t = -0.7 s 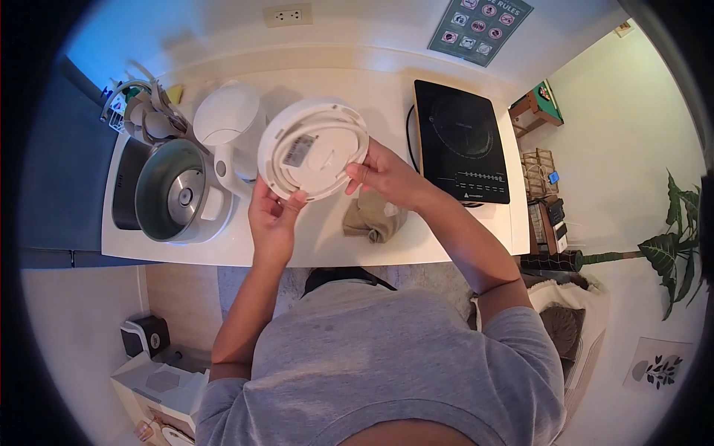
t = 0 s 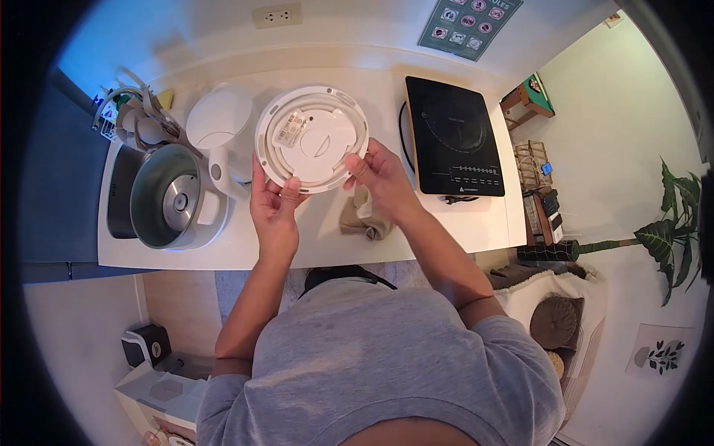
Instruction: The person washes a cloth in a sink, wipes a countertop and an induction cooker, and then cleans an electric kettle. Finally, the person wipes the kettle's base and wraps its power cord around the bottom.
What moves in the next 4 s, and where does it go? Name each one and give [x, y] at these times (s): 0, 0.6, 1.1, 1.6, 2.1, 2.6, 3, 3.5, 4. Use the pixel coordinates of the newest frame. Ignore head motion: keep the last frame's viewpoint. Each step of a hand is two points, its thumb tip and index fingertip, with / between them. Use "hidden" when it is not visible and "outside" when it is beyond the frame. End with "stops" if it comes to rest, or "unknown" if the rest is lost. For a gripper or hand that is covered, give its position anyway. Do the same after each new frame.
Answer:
round white kettle base with power cord: [312, 139] [320, 152] [347, 107] [347, 115] [361, 131] [354, 143] [342, 162] [342, 178] [328, 153]
left hand: [296, 177]/[263, 149] [296, 184]/[269, 148] [315, 120]/[333, 105] [316, 120]/[329, 118] [338, 114]/[344, 104] [331, 127]/[331, 107] [335, 129]/[335, 108] [344, 144]/[347, 114] [324, 124]/[321, 98]
right hand: [351, 153]/[346, 147] [353, 124]/[353, 130] [368, 101]/[362, 98] [371, 114]/[369, 104] [405, 132]/[404, 120] [384, 121]/[385, 104] [370, 137]/[362, 125] [362, 145]/[351, 125] [368, 142]/[358, 131]

